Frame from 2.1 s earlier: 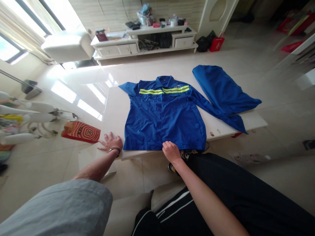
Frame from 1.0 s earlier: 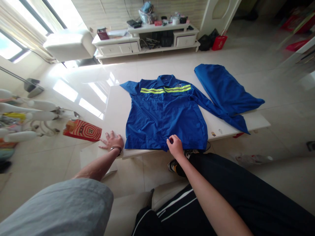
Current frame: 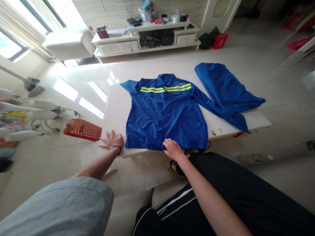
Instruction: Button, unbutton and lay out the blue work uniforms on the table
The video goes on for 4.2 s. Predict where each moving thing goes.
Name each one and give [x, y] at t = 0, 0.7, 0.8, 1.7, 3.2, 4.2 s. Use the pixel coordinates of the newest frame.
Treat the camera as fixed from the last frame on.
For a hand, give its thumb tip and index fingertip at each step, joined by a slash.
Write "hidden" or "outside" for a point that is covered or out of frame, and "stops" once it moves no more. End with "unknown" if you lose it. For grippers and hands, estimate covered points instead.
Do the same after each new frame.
right hand: [165, 149]/[164, 148] [166, 145]/[166, 146] [166, 145]/[166, 146] [165, 147]/[164, 146] [165, 144]/[163, 143] [166, 142]/[165, 142]

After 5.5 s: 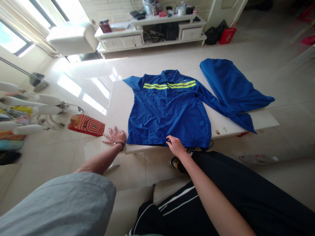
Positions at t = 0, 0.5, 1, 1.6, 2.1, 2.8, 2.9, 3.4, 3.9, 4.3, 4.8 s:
right hand: [167, 142]/[165, 140] [165, 147]/[164, 146] [166, 146]/[165, 146] [168, 140]/[169, 139] [169, 139]/[169, 138] [169, 140]/[169, 140] [170, 140]/[169, 140] [170, 139]/[170, 140] [169, 144]/[166, 145] [166, 146]/[161, 144] [173, 147]/[170, 143]

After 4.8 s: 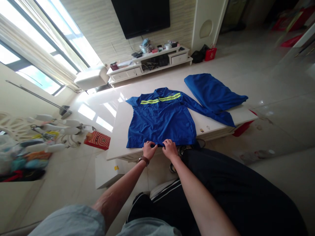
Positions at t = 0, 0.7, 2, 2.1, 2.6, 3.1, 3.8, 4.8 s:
left hand: [157, 145]/[156, 146] [156, 142]/[155, 142] [155, 145]/[154, 146] [152, 145]/[151, 145] [127, 141]/[125, 136] stops
right hand: [164, 147]/[162, 144] [162, 144]/[160, 145] [166, 157]/[163, 157] [169, 158]/[166, 158] [175, 166]/[172, 167] [165, 135]/[164, 136] [150, 139]/[150, 137] [160, 134]/[161, 134]

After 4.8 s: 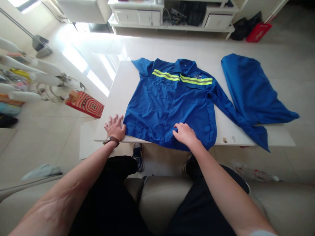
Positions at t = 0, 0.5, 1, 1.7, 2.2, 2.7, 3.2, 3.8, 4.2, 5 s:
left hand: [125, 125]/[123, 116] [142, 115]/[144, 110] [161, 123]/[164, 125] [163, 127]/[165, 128] [164, 121]/[164, 121] [166, 118]/[167, 118] [166, 117]/[166, 112] [168, 116]/[166, 113] stops
right hand: [175, 130]/[174, 129] [174, 127]/[172, 126] [174, 125]/[171, 124] [163, 131]/[167, 127] [169, 122]/[169, 123] [169, 116]/[169, 117] [171, 114]/[170, 115] [168, 117]/[168, 114] [168, 117]/[167, 115] [168, 115]/[168, 115]

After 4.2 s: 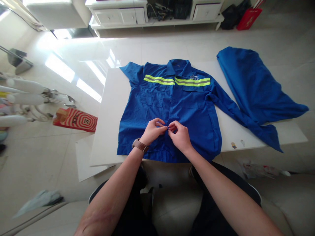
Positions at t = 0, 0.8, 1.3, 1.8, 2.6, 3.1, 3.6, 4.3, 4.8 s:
blue work jacket with yellow reflective stripes: [172, 108] [172, 108] [172, 108] [172, 108] [171, 107] [172, 108] [172, 108] [174, 111] [175, 114]
left hand: [168, 128]/[165, 125] [169, 127]/[164, 125] [168, 126]/[163, 123] [167, 125]/[162, 122] [170, 130]/[166, 124] [161, 135]/[162, 131] [151, 144]/[152, 146] [157, 146]/[160, 140] [177, 157]/[183, 156]
right hand: [169, 130]/[168, 129] [169, 129]/[168, 129] [170, 129]/[170, 128] [170, 128]/[168, 129] [171, 125]/[171, 128] [176, 125]/[175, 125] [173, 129]/[172, 128] [180, 133]/[180, 129] [189, 135]/[188, 136]

